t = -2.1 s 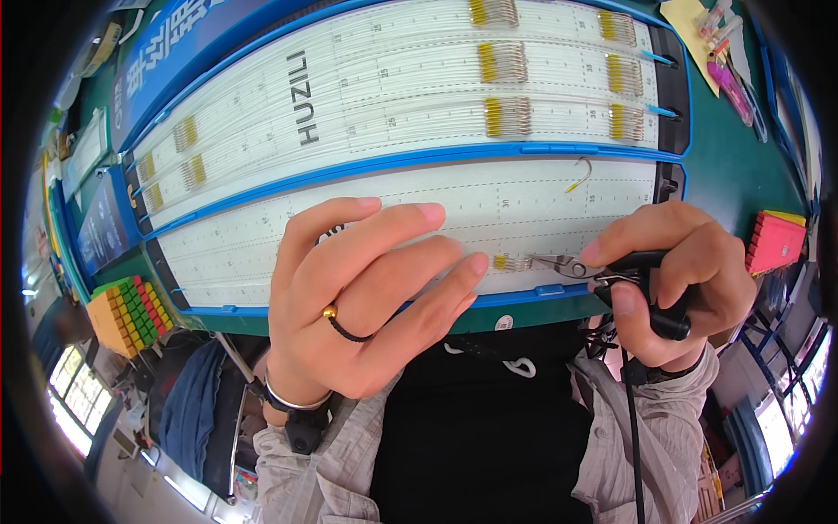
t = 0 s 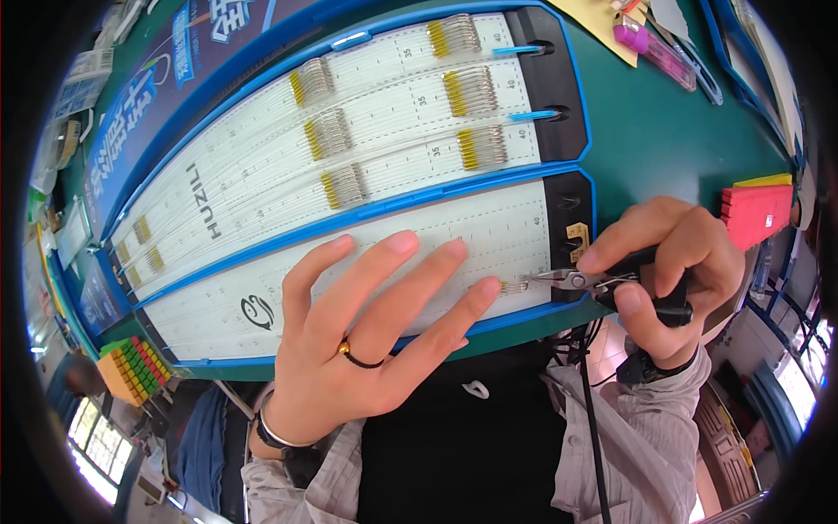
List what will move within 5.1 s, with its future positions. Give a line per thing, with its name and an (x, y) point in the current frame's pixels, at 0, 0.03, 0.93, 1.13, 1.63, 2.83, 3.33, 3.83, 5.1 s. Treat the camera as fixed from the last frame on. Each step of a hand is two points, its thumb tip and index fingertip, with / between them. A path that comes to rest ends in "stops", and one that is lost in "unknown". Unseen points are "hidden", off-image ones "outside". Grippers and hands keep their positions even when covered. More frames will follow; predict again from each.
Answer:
left hand: (447, 334)/(471, 292) (447, 333)/(470, 292) (448, 330)/(466, 294) (443, 339)/(456, 305) (447, 338)/(453, 301) unknown
right hand: (614, 292)/(661, 283) (615, 293)/(662, 284) (609, 298)/(660, 285) (611, 298)/(664, 279) (610, 300)/(664, 280) (612, 325)/(665, 292) (610, 319)/(660, 294) (605, 322)/(660, 293) (615, 304)/(670, 279)

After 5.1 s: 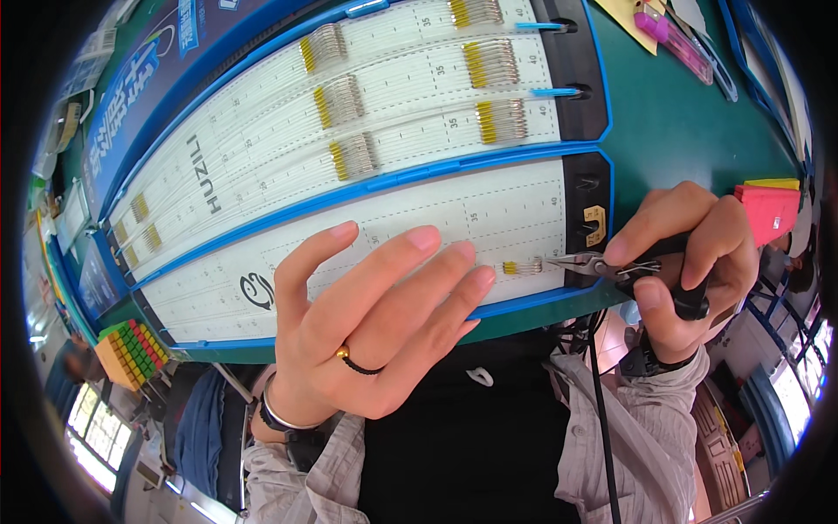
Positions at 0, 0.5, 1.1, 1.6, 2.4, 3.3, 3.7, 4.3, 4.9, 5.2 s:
black-handled needle-nose pliers: (628, 270) (617, 267) (765, 314) (788, 323) (806, 330) hidden hidden (641, 518) (519, 377) (363, 420)
yellow-wrapped fishing hook with line: hidden hidden hidden hidden hidden hidden (749, 478) hidden (447, 465) (334, 401)
left hand: (452, 318)/(469, 287) (450, 318)/(470, 283) (405, 296)/(423, 263) (423, 282)/(445, 254) (424, 280)/(450, 255) (721, 385)/(727, 374) (704, 416)/(695, 395) outside/(432, 387) (181, 352)/(191, 343) (161, 330)/(165, 321)
right hand: (630, 293)/(685, 271) (621, 286)/(674, 275) (771, 311)/(789, 291) (770, 221)/(775, 225) unknown

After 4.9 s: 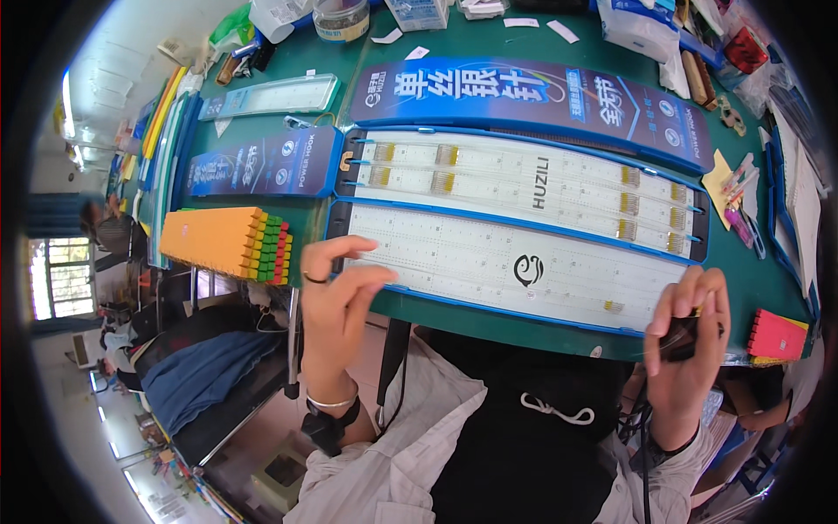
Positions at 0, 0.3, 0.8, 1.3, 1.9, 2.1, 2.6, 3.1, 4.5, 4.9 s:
black-handled needle-nose pliers: (678, 337) (630, 335) (581, 336) (575, 333) (577, 332) (577, 331) (577, 329) (577, 327) (648, 318) (653, 315)
yellow-wrapped fishing hook with line: (694, 314) (626, 317) (568, 328) (563, 328) (558, 327) (558, 327) (579, 334) (563, 322) (615, 284) (615, 282)
left hand: (375, 278)/(382, 280) (320, 252)/(329, 249) (309, 256)/(317, 246) (307, 256)/(313, 243) (307, 255)/(307, 252) (309, 256)/(307, 248) (317, 251)/(303, 246) (317, 251)/(303, 248) (556, 277)/(569, 257) (583, 281)/(597, 254)
right hand: (714, 286)/(693, 302) (651, 292)/(628, 307) (585, 304)/(566, 318) (578, 303)/(559, 319) (573, 302)/(558, 317) (571, 303)/(556, 317) unknown

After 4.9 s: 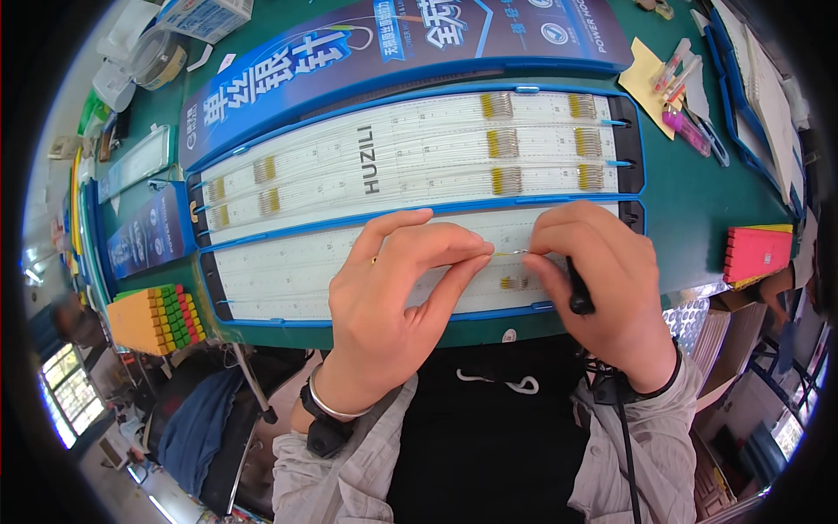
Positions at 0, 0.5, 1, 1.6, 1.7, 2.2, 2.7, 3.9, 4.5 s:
black-handled needle-nose pliers: (577, 284) (669, 260) (609, 265) (593, 275) (592, 277) (593, 282) (586, 284) (644, 277) (656, 273)
yellow-wrapped fishing hook with line: (511, 254) (503, 255) (507, 259) (513, 276) (514, 281) (518, 283) (512, 282) (576, 263) (589, 272)
left hand: (468, 260)/(465, 233) (468, 257)/(461, 226) (476, 266)/(449, 234) (467, 333)/(475, 289) (467, 347)/(476, 298) (476, 338)/(488, 293) (468, 336)/(472, 296) (527, 269)/(542, 262) (523, 330)/(555, 282)
right hand: (538, 256)/(550, 248) (613, 234)/(657, 202) (593, 302)/(653, 240) (588, 290)/(637, 280) (593, 293)/(635, 287) (597, 293)/(633, 288) (586, 301)/(627, 292) (636, 287)/(680, 277) (655, 283)/(690, 270)

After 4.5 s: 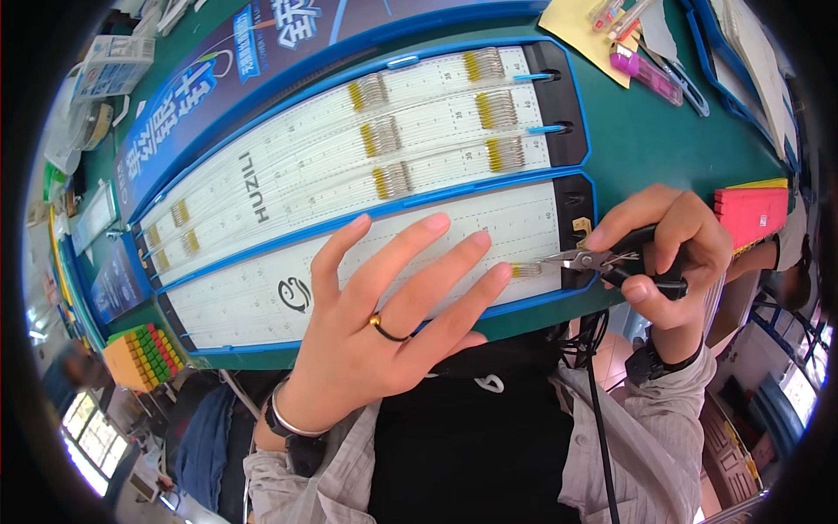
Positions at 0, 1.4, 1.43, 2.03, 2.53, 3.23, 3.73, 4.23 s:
black-handled needle-nose pliers: (615, 262) (606, 261) (608, 262) (763, 304) hidden hidden hidden (793, 374)
red notched foam board: (752, 215) (752, 215) (752, 215) (752, 215) (752, 215) (743, 192) (750, 194) (750, 194)
left hand: (461, 334)/(487, 282) (458, 325)/(465, 289) (459, 323)/(467, 288) (423, 298)/(439, 259) (437, 297)/(453, 261) (437, 297)/(460, 264) (581, 400)/(688, 279) (457, 416)/(452, 410)
right hand: (614, 275)/(661, 257) (609, 273)/(656, 267) (609, 272)/(658, 268) (751, 309)/(775, 304) (764, 219)/(770, 222) (779, 219)/(776, 215) unknown

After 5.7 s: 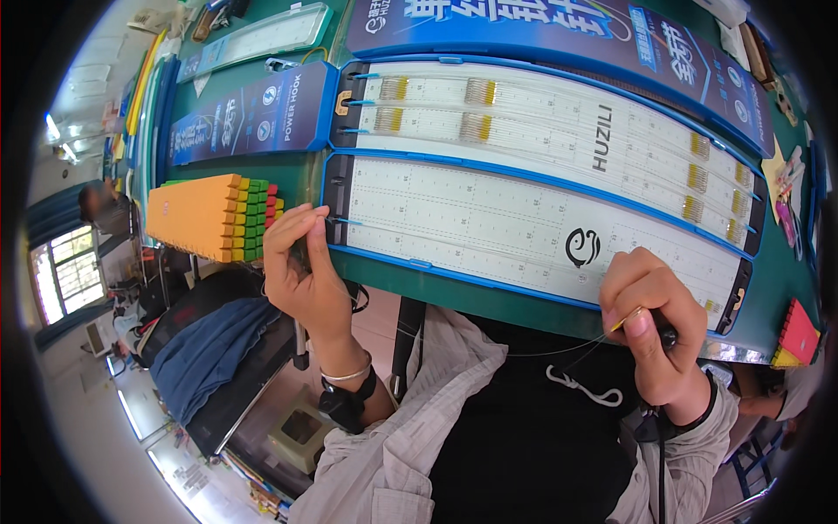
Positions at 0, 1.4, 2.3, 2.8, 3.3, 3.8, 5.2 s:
black-handled needle-nose pliers: hidden (720, 318) (728, 293) (722, 303) (711, 311) stops
yellow-wrapped fishing hook with line: (625, 321) (672, 256) (674, 270) (678, 287) (663, 294) stops
left hand: (316, 220)/(310, 214) (626, 258)/(638, 253) (634, 269)/(647, 261) (635, 326)/(648, 290) (623, 352)/(622, 297) (630, 343)/(626, 295) (629, 342)/(629, 296)

